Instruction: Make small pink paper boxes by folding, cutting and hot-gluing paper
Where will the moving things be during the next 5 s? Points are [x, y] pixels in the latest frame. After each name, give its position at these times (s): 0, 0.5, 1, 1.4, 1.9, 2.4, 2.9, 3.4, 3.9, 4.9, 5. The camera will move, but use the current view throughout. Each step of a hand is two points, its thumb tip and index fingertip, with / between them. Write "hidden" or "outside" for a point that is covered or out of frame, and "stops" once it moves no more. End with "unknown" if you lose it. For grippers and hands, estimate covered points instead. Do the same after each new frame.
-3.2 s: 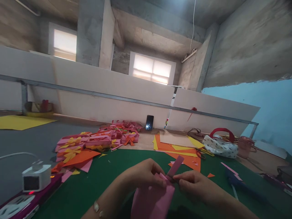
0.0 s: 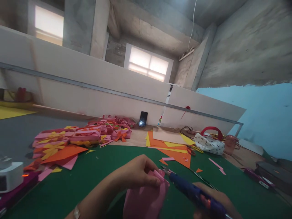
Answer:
folded pink paper box piece: [146, 195] [146, 198] [156, 171] [153, 162] [154, 166] [156, 166] [158, 163] [160, 159] [155, 158] stops
blue hot glue gun: hidden [195, 195] [217, 184] [229, 178] stops
left hand: [161, 184]/[161, 184] [160, 183]/[161, 185] [160, 163]/[163, 157] [156, 161]/[158, 160] [153, 162]/[157, 162] [154, 162]/[152, 163] [156, 162]/[154, 163] [156, 158]/[158, 163] [154, 154]/[155, 154] [151, 153]/[155, 156] [151, 152]/[155, 154]

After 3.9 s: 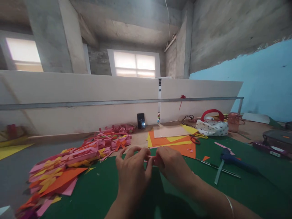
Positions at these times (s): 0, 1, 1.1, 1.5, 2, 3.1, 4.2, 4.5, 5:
folded pink paper box piece: [152, 161] [152, 161] [153, 160] [154, 159] [157, 163] [154, 159] [149, 157] [149, 157] [143, 142]
left hand: [151, 157]/[152, 157] [148, 157]/[153, 158] [147, 156]/[153, 156] [150, 158]/[155, 157] [150, 162]/[159, 153] [150, 170]/[161, 160] [148, 162]/[152, 150] [151, 161]/[152, 150] [145, 153]/[145, 150]
right hand: [157, 157]/[159, 161] [159, 159]/[155, 166] [160, 159]/[153, 164] [154, 160]/[155, 163] [159, 163]/[158, 167] [157, 163]/[161, 168] [157, 160]/[155, 160] [157, 158]/[154, 157] [167, 142]/[174, 151]

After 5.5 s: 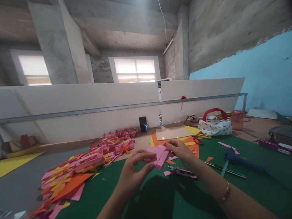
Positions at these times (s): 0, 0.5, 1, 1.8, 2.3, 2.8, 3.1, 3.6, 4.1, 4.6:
folded pink paper box piece: [157, 156] [152, 157] [153, 157] [154, 149] [156, 155] [156, 167] [156, 165] [157, 168] [154, 156] [150, 158]
left hand: [155, 163]/[157, 158] [151, 161]/[152, 154] [153, 162]/[155, 156] [155, 159]/[157, 159] [155, 161]/[155, 166] [155, 165]/[152, 169] [159, 163]/[158, 162] [159, 164]/[157, 166] [151, 158]/[149, 156] [154, 163]/[157, 166]
right hand: [164, 143]/[164, 147] [158, 161]/[157, 163] [162, 156]/[160, 162] [161, 157]/[159, 164] [158, 160]/[159, 167] [157, 165]/[159, 169] [158, 161]/[157, 163] [156, 165]/[160, 168] [163, 159]/[162, 162] [159, 161]/[161, 163]

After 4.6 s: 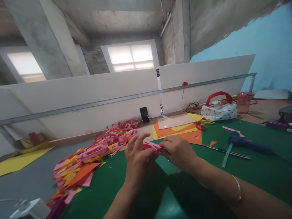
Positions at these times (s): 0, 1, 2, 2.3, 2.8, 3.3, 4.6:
folded pink paper box piece: [151, 146] [152, 144] [154, 147] [155, 147] [154, 146] [155, 147] [155, 132]
left hand: [156, 151]/[158, 154] [158, 153]/[157, 153] [157, 150]/[156, 151] [157, 149]/[156, 149] [156, 148]/[156, 151] [158, 150]/[158, 154] [160, 148]/[155, 146]
right hand: [160, 149]/[162, 151] [159, 150]/[164, 153] [164, 146]/[156, 145] [161, 150]/[158, 147] [160, 149]/[158, 150] [165, 147]/[165, 154] [162, 138]/[162, 133]

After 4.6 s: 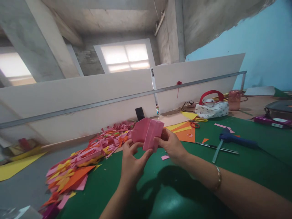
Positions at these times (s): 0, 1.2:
folded pink paper box piece: [148, 133] [149, 144]
left hand: [152, 148]/[148, 146] [142, 150]/[138, 142]
right hand: [153, 138]/[154, 133] [160, 145]/[162, 138]

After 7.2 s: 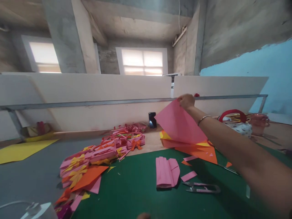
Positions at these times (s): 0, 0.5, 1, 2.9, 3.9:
large pink paper sheet: hidden [178, 201] [163, 171] [175, 196] [174, 195]

